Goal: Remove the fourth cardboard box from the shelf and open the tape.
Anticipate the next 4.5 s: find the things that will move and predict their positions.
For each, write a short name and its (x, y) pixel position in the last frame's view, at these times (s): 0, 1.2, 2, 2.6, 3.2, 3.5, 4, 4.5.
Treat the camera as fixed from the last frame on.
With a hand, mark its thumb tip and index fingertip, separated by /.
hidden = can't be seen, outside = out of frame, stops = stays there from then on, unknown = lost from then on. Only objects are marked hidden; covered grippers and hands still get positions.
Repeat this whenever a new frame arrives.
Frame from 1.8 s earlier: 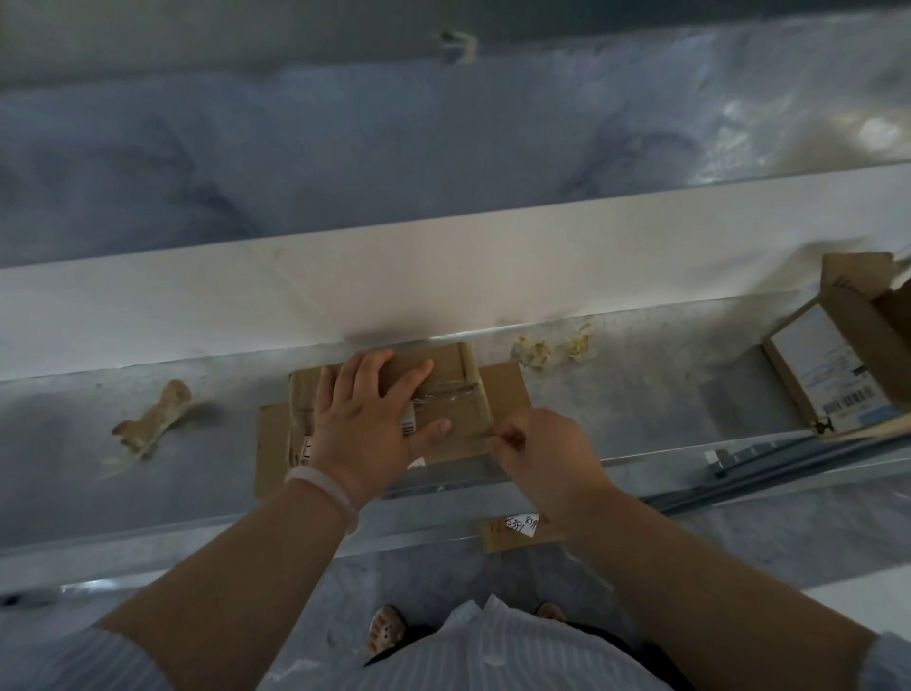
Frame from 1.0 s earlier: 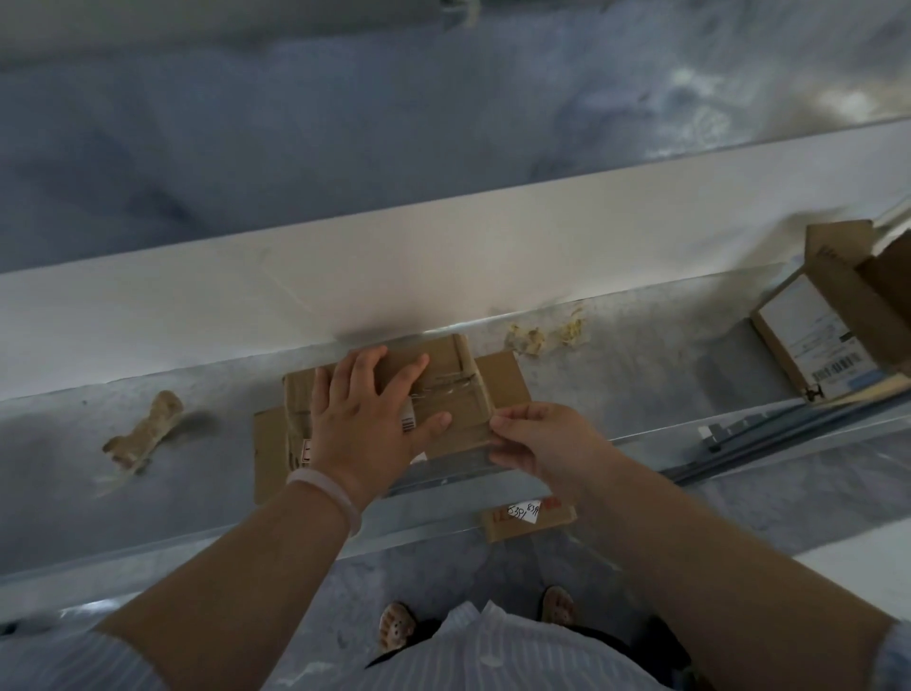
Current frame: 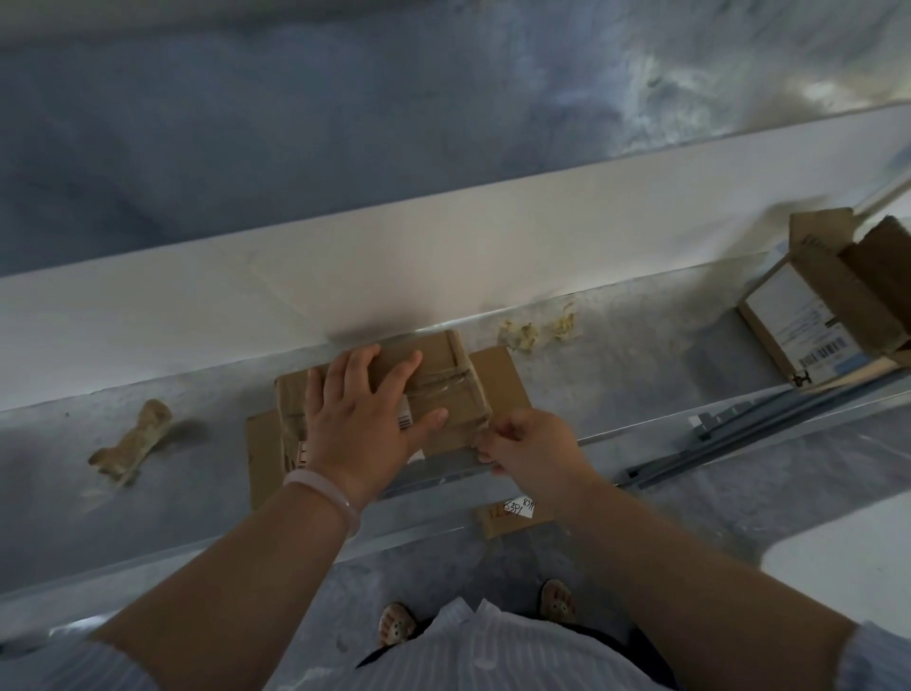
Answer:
scrap of clear packing tape: (485, 422) (487, 385) (484, 348) (477, 351) (477, 360) (517, 325) (494, 333) (494, 333)
left hand: (439, 408)/(410, 353) (438, 424)/(415, 371) (438, 424)/(416, 372) (439, 424)/(416, 372) (439, 425)/(416, 371) (438, 425)/(415, 372) (439, 418)/(416, 374) (438, 422)/(417, 365)
right hand: (475, 434)/(480, 445) (484, 394)/(493, 391) (489, 339)/(487, 339) (474, 339)/(483, 336) (476, 359)/(465, 364) (544, 314)/(529, 308) (470, 388)/(465, 398) (489, 385)/(487, 396)

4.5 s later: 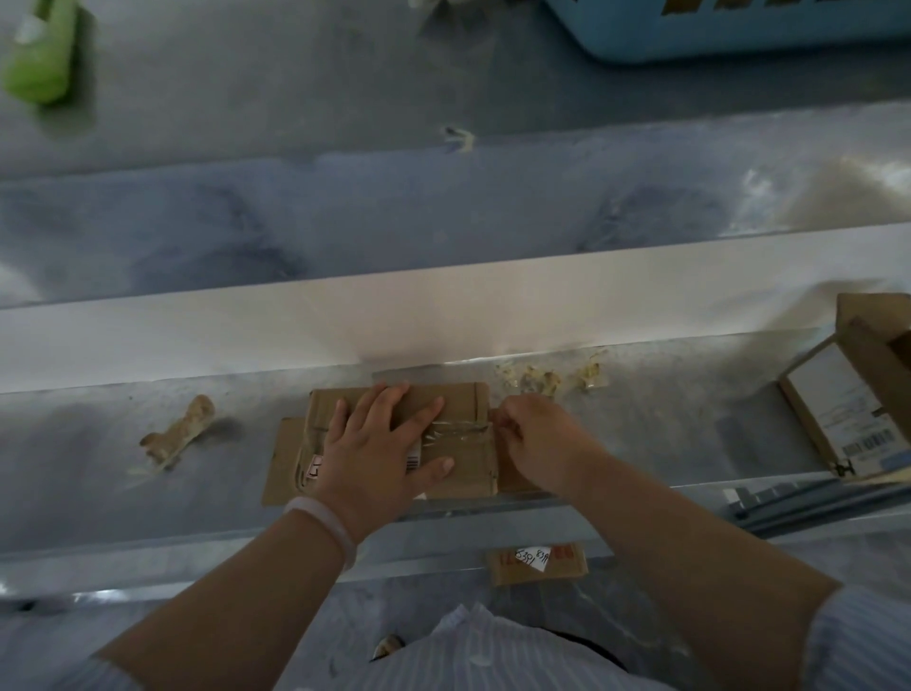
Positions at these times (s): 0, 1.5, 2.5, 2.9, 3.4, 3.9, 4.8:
yellowish strip of packing tape: (464, 426) (479, 419) (440, 421) (400, 417) (412, 427) (370, 417) (389, 432)
left hand: (448, 455)/(437, 397) (490, 410)/(479, 416) (419, 400)/(428, 410) (365, 387)/(376, 394) (415, 426)/(407, 419) (344, 399)/(353, 413) (395, 431)/(399, 408)
right hand: (505, 426)/(501, 436) (491, 417)/(489, 402) (482, 440)/(474, 396) (479, 441)/(474, 392) (480, 441)/(475, 403) (448, 465)/(454, 434) (450, 462)/(452, 429)

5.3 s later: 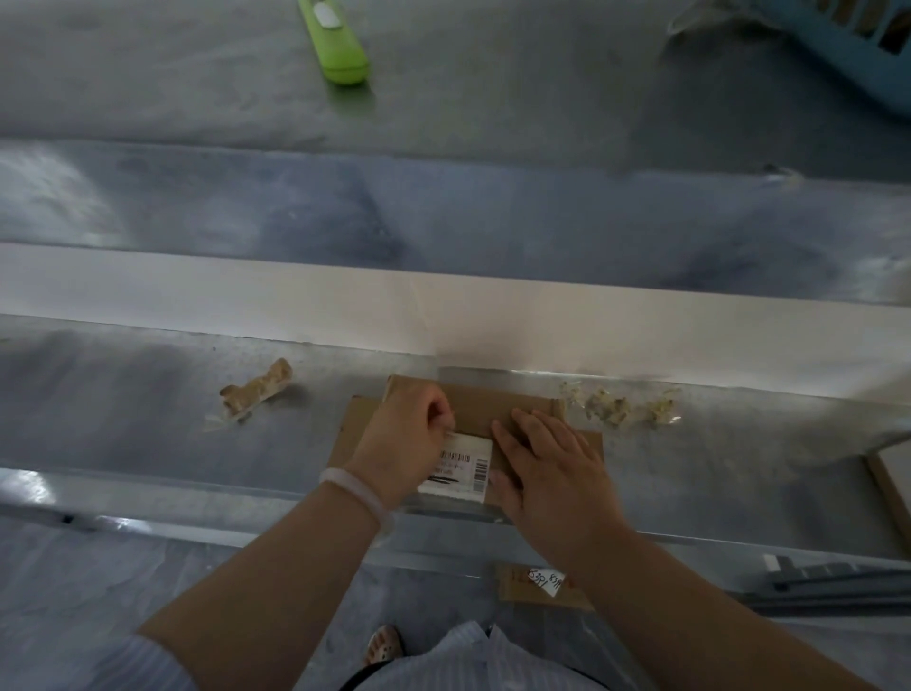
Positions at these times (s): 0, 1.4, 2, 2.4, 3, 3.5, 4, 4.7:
left hand: (445, 413)/(446, 423) (433, 426)/(418, 411) (413, 427)/(406, 423) (386, 416)/(391, 410) (402, 406)/(393, 414) (351, 390)/(350, 395) (367, 407)/(368, 414) (366, 411)/(359, 413)
right hand: (498, 469)/(507, 436) (478, 459)/(473, 427) (479, 458)/(474, 426) (478, 461)/(473, 426) (477, 460)/(472, 426) (479, 459)/(473, 423) stops

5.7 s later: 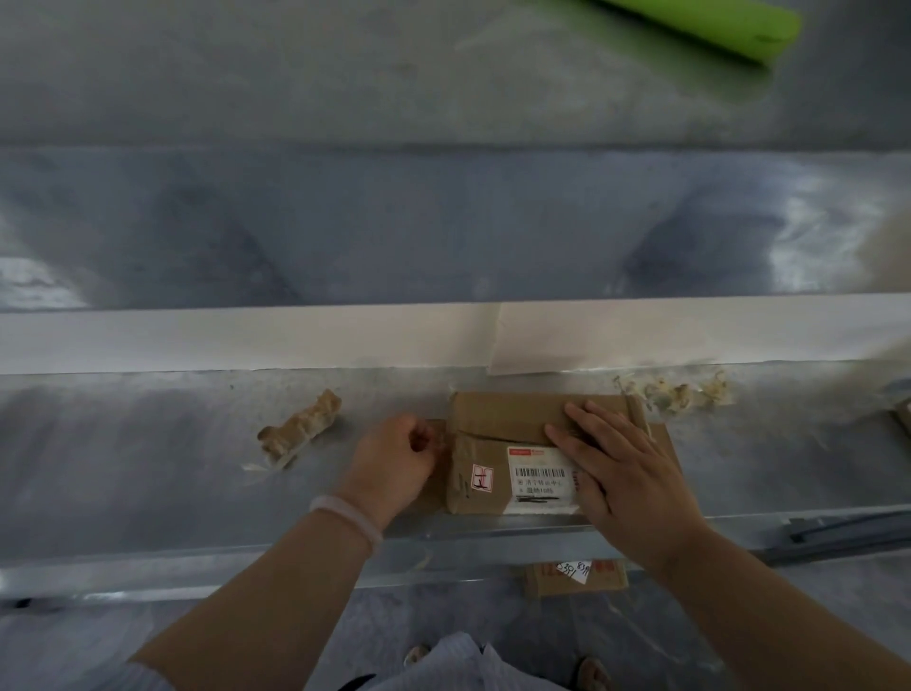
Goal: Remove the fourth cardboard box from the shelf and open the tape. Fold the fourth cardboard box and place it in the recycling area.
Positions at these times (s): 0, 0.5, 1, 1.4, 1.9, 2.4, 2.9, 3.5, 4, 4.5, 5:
brown cardboard box with white barcode label and small red sticker: (551, 454) (543, 453) (558, 457) (563, 459) (570, 428) (625, 447) (589, 505) (582, 501) (559, 512) (559, 517) (572, 564)
yellowish strip of packing tape: (440, 443) (372, 406) (363, 417) stops
left hand: (433, 442)/(431, 445) (377, 412)/(380, 392) (455, 427)/(472, 464) (489, 483)/(490, 396) (542, 452)/(470, 358) (448, 470)/(496, 386) (469, 570)/(509, 499) (493, 486)/(409, 403) (486, 494)/(468, 478) (489, 515)/(467, 468) (446, 575)/(384, 572)
right hand: (578, 468)/(554, 431) (575, 471)/(613, 406) (668, 453)/(647, 473) (633, 484)/(590, 423) (573, 463)/(605, 371) (719, 437)/(687, 382) (672, 507)/(664, 455) (631, 472)/(653, 449) (617, 481)/(638, 426) (630, 503)/(637, 441) (658, 525)/(669, 517)

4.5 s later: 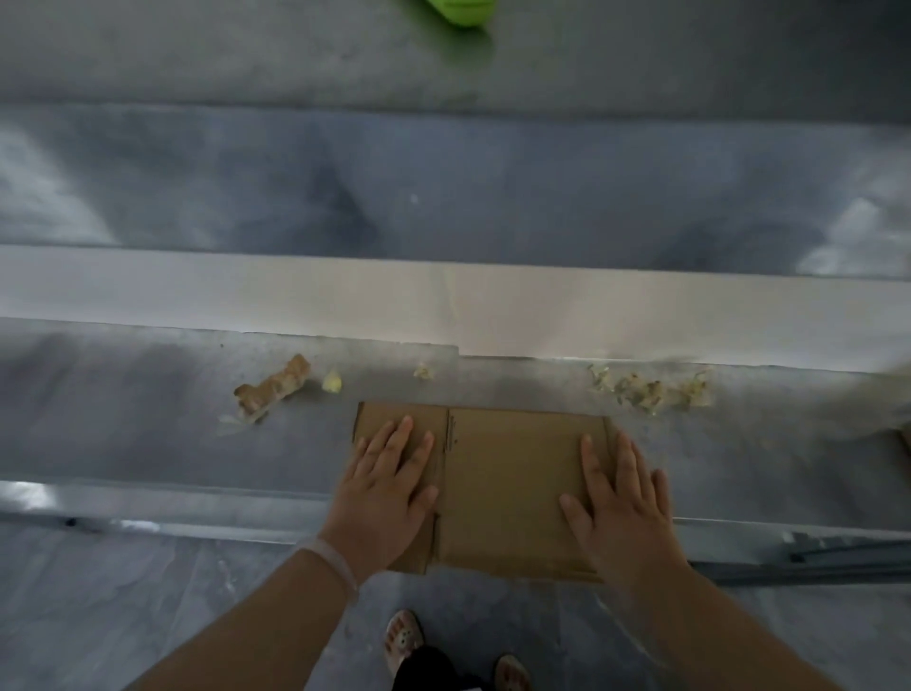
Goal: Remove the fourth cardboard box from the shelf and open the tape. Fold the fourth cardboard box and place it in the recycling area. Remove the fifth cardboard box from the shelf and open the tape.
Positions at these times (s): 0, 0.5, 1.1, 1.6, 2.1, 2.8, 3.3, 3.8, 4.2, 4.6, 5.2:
brown cardboard box with white barcode label and small red sticker: (484, 492) (486, 537) outside outside outside outside outside hidden hidden hidden hidden
left hand: (432, 484)/(423, 439) (379, 533)/(327, 524) outside outside outside outside outside outside outside (910, 661)/outside outside
right hand: (566, 489)/(593, 430) (598, 514)/(614, 509) (222, 533)/(229, 541) outside outside outside outside outside outside outside outside

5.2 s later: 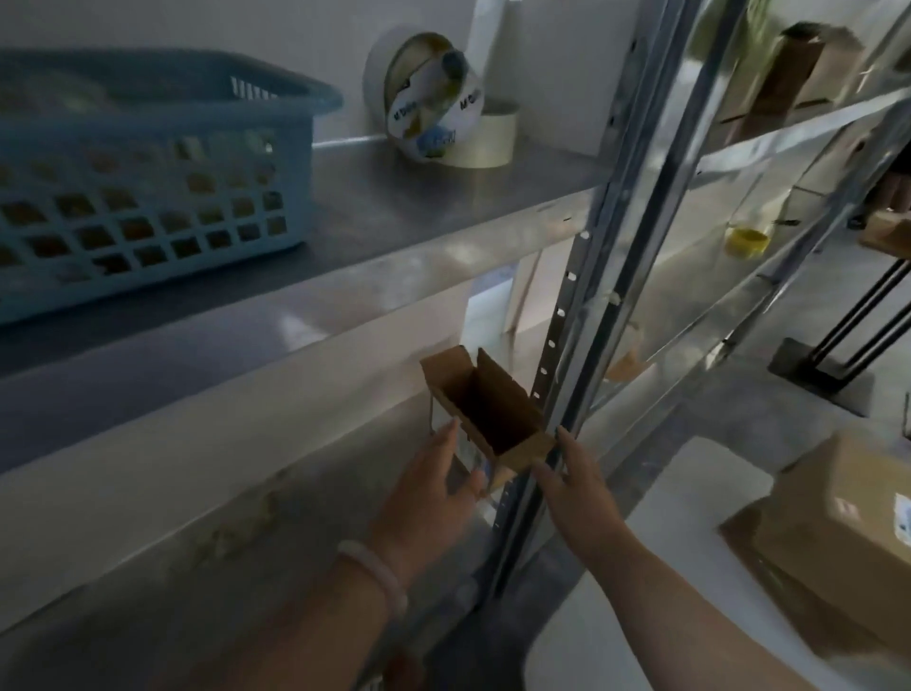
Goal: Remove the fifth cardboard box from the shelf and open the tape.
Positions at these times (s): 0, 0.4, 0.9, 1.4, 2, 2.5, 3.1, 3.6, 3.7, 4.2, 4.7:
small brown cardboard box with white and blue shipping label: (484, 420) (457, 425) (403, 480) (248, 569) outside outside outside outside outside outside outside
left hand: (484, 463)/(462, 412) (469, 467)/(450, 424) (381, 502)/(376, 473) (119, 648)/(101, 626) outside outside outside outside outside outside outside
right hand: (532, 457)/(553, 427) (521, 445)/(517, 421) (444, 473)/(450, 440) (302, 547)/(248, 506) outside outside outside outside outside outside outside

